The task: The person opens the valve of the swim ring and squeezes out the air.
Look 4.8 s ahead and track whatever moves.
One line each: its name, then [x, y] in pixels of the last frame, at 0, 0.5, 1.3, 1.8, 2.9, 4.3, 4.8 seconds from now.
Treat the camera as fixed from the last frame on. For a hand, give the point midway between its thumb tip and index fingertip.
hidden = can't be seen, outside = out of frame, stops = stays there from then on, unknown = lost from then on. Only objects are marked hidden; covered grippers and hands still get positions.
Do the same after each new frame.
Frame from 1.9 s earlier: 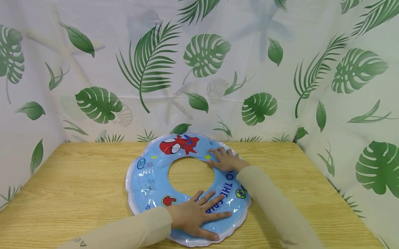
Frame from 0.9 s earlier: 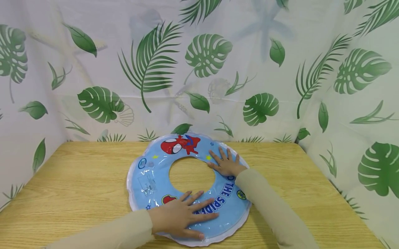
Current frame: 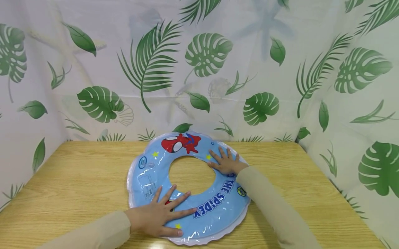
right hand: [215, 153] [218, 157] [218, 176] stops

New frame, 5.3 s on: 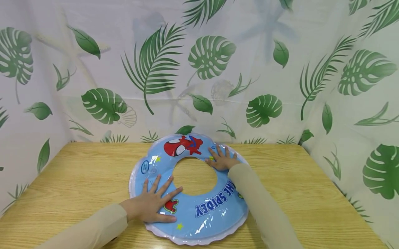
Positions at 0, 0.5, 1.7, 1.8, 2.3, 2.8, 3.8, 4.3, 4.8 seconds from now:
right hand: [214, 151] [200, 144] [186, 150] unknown

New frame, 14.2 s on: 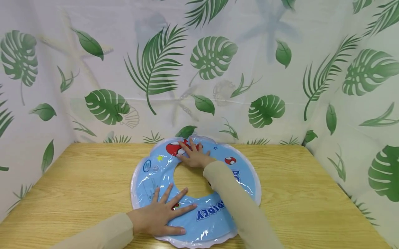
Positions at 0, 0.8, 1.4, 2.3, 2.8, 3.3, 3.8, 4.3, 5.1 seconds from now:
right hand: [187, 147] [184, 152] [178, 155] unknown

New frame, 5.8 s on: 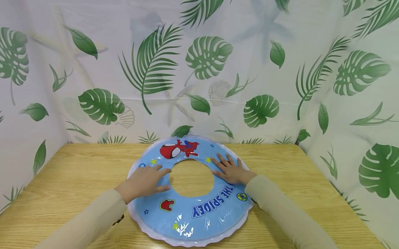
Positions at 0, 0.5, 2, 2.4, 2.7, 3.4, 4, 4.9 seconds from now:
left hand: [180, 175] [189, 155] [187, 159] [187, 159] [188, 158] [192, 187] [192, 191] [173, 171]

